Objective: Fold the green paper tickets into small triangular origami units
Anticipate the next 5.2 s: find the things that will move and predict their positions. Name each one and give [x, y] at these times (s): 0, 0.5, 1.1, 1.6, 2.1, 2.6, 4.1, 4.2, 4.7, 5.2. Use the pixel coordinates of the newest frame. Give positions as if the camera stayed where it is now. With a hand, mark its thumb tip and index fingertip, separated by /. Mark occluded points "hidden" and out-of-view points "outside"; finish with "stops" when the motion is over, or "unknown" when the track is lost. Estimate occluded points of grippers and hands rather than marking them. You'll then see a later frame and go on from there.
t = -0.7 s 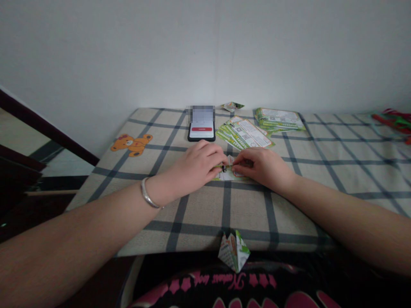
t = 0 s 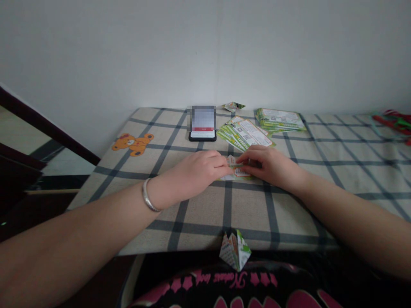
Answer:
green and white paper ticket folded into a flat triangle: [232, 169] [233, 167] [234, 169] [233, 169] [232, 169] [232, 169] [229, 171] [229, 171] [231, 161] [236, 165]
left hand: [223, 175]/[231, 173] [224, 177]/[231, 173] [215, 174]/[223, 175] [210, 171]/[216, 176] [209, 173]/[212, 178] [214, 164]/[216, 168] [223, 178]/[228, 157] [223, 177]/[228, 158] [224, 162]/[229, 161] [227, 171]/[230, 165]
right hand: [242, 168]/[237, 164] [242, 174]/[237, 175] [255, 171]/[248, 178] [264, 171]/[253, 178] [265, 170]/[254, 177] [249, 168]/[241, 162] [240, 178]/[238, 168] [241, 178]/[240, 170] [247, 165]/[247, 164] [247, 170]/[248, 169]

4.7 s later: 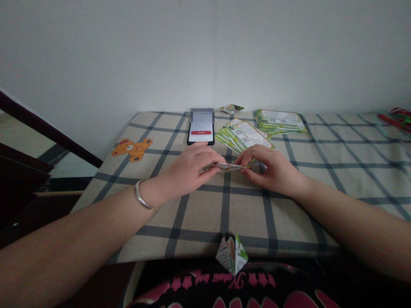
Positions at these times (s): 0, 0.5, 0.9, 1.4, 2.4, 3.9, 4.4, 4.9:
green and white paper ticket folded into a flat triangle: [227, 168] [232, 172] [229, 180] [232, 174] [231, 168] stops
left hand: [220, 168]/[224, 167] [223, 178]/[226, 172] [216, 172]/[223, 175] [226, 161]/[228, 164] [221, 177]/[216, 179] [227, 173]/[219, 173] stops
right hand: [243, 171]/[243, 171] [243, 176]/[244, 176] [242, 180]/[235, 169] [243, 186]/[234, 169] [239, 176]/[246, 178] [241, 169]/[244, 172] [237, 168]/[243, 170] [236, 168]/[244, 169]

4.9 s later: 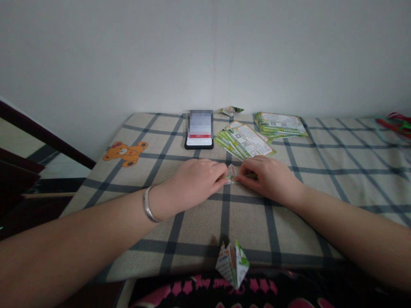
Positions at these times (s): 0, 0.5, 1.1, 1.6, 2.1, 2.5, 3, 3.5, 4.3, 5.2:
left hand: [226, 181]/[220, 180] [221, 184]/[231, 184] [225, 185]/[229, 185] [218, 187]/[223, 188] unknown
right hand: [237, 176]/[245, 177] [240, 177]/[246, 176] [242, 187]/[238, 186] [257, 181]/[252, 187] [267, 179]/[258, 188] [263, 175]/[257, 176] [245, 183]/[239, 176] [243, 178]/[240, 172] [245, 174]/[250, 165] [245, 173]/[248, 168]

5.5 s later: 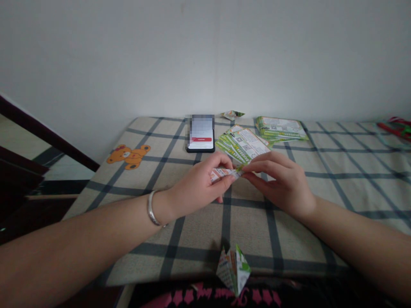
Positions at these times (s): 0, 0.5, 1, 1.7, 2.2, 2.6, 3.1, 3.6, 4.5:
green and white paper ticket folded into a flat triangle: [229, 174] [230, 173] [236, 173] [232, 179] [232, 177] [232, 177] [237, 179] [227, 174] [223, 180]
left hand: [235, 178]/[230, 173] [232, 178]/[231, 177] [232, 182]/[233, 186] [230, 182]/[222, 180] [230, 181]/[222, 183] [232, 181]/[227, 182] [234, 181]/[232, 184] [234, 176]/[233, 180] [234, 177]/[234, 184]
right hand: [247, 176]/[245, 172] [248, 175]/[243, 173] [245, 178]/[242, 176] [244, 180]/[242, 178] [246, 175]/[247, 175] [244, 177]/[244, 174] [244, 184]/[245, 184] [246, 178]/[243, 177] [247, 186]/[237, 181]

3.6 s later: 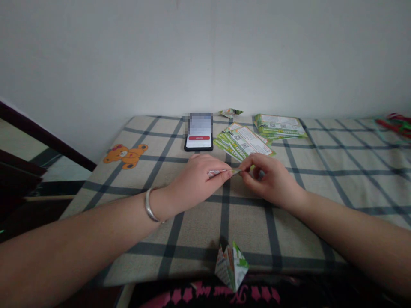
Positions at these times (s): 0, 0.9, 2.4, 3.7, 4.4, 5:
green and white paper ticket folded into a flat triangle: [225, 172] [220, 178] [222, 175] [229, 161] [230, 158] [228, 161]
left hand: [231, 173]/[231, 178] [231, 174]/[231, 181] [229, 175]/[229, 178] [225, 172]/[226, 162] [219, 167]/[227, 162] [224, 173]/[233, 169]
right hand: [244, 175]/[240, 175] [245, 184]/[235, 179] [240, 182]/[238, 179] [248, 161]/[251, 166] [245, 164]/[246, 163] [236, 179]/[236, 174]

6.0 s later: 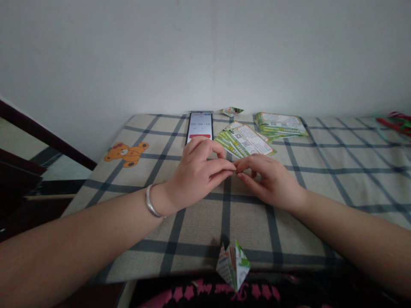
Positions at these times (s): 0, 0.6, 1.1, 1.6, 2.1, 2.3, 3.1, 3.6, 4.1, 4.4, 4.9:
left hand: [231, 170]/[233, 169] [225, 171]/[228, 169] [225, 171]/[227, 169] [231, 172]/[229, 168] [228, 176]/[231, 176] [228, 175]/[228, 176] [229, 177]/[224, 178] [229, 177]/[222, 180] [230, 176]/[221, 178] [230, 175]/[231, 164] [229, 173]/[222, 173]
right hand: [240, 177]/[235, 176] [244, 170]/[240, 172] [244, 169]/[247, 166] [246, 169]/[242, 166] [246, 170]/[241, 169] [243, 174]/[241, 172] [242, 173]/[245, 174] [244, 174]/[242, 176] [245, 173]/[243, 175] [245, 170]/[245, 174] [244, 169]/[250, 165]

